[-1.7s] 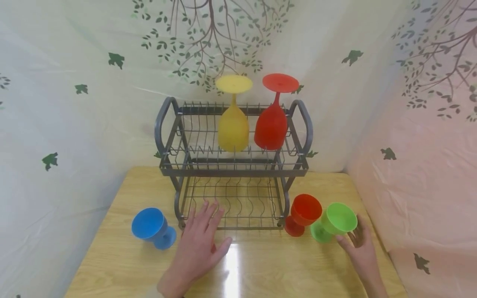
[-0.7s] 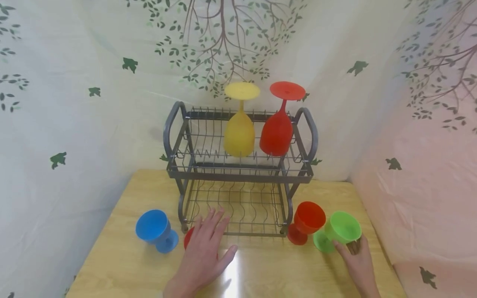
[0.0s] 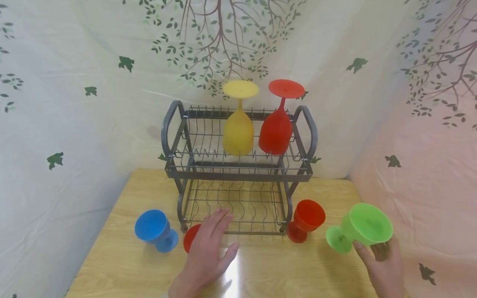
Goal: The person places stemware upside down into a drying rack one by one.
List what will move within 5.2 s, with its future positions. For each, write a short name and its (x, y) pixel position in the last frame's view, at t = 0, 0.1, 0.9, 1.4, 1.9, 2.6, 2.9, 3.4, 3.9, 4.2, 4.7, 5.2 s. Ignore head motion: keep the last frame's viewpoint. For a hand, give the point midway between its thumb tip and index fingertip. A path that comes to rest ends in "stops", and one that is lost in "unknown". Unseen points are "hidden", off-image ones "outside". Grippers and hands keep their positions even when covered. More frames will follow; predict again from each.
green plastic wine glass: (359, 228) (356, 228) (320, 225) (293, 222) (276, 221) (255, 227) (252, 228) (252, 230) (252, 225) (248, 220) (240, 215) (245, 214)
left hand: (236, 228) (235, 227) (231, 222) (227, 214) (228, 212) (227, 215) (229, 217) (235, 222) (229, 219) (222, 217) (212, 211) (215, 210)
right hand: (364, 231) (361, 230) (326, 229) (297, 222) (280, 223) (255, 230) (250, 232) (246, 233) (259, 220) (287, 208) (294, 210) (274, 218)

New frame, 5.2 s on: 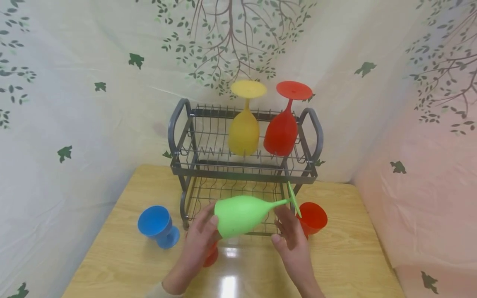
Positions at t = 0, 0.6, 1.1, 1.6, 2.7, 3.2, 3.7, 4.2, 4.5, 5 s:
green plastic wine glass: (249, 214) (255, 217) (257, 213) (250, 194) (218, 107) (206, 109) (201, 117) (202, 120) stops
left hand: (219, 209) (225, 210) (216, 209) (181, 181) stops
right hand: (278, 219) (261, 218) (265, 211) (255, 196) (218, 112) (205, 112) (205, 120) (208, 122) (210, 121) (227, 132)

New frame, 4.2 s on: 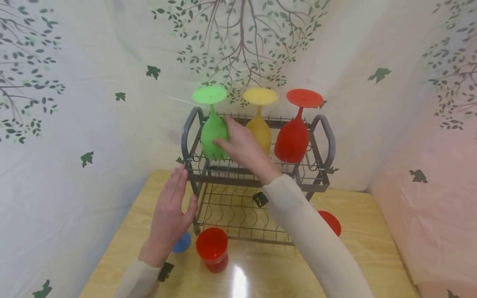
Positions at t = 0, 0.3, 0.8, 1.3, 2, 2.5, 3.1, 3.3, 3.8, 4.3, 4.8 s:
left hand: (191, 183) (192, 183) (193, 184) (193, 184) (196, 186) (197, 186) (195, 186) (196, 186) (196, 189) (215, 219) (228, 232)
right hand: (219, 128) (221, 128) (237, 138) (266, 168) (312, 202) (336, 214) (342, 216) (339, 220) (335, 229) (329, 232) (331, 234)

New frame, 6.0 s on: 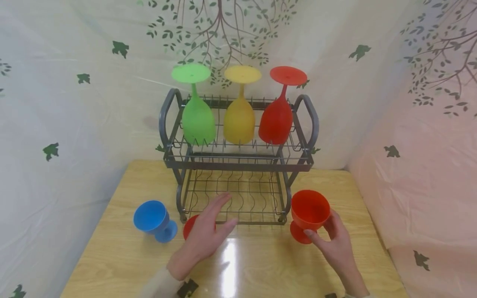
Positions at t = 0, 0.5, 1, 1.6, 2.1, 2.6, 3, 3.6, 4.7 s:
red plastic wine glass: (309, 214) (294, 212) (280, 211) (258, 215) (260, 216) (260, 216) (260, 216) (255, 211) (248, 207)
left hand: (235, 205) (240, 202) (239, 201) (235, 208) (240, 209) (241, 209) (239, 210) (230, 207) (222, 205)
right hand: (312, 216) (297, 213) (282, 212) (258, 216) (254, 218) (253, 219) (262, 215) (295, 211) (285, 213)

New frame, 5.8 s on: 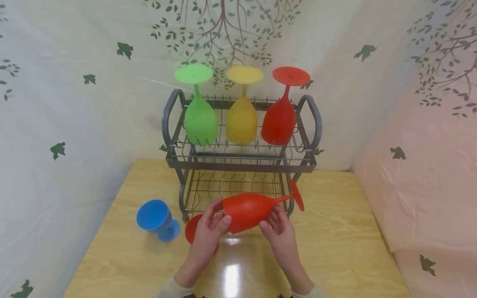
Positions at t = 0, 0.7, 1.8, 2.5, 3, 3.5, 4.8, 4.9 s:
red plastic wine glass: (255, 210) (269, 206) (277, 196) (276, 194) (273, 194) stops
left hand: (229, 207) (228, 206) (175, 168) (177, 165) (180, 165) unknown
right hand: (264, 210) (275, 208) (282, 196) (277, 194) (274, 194) (271, 194) (278, 203) (277, 205)

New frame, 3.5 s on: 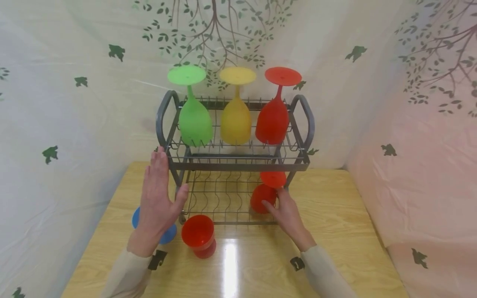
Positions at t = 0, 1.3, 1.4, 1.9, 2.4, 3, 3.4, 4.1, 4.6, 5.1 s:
red plastic wine glass: (200, 236) (200, 236) (200, 236) (200, 236) (200, 236) (200, 236) (207, 241) (215, 229) (219, 221) (220, 214)
right hand: (267, 194) (274, 202) (273, 204) (271, 210) (270, 211) (268, 211) (271, 211) (281, 209) (283, 206) (278, 210)

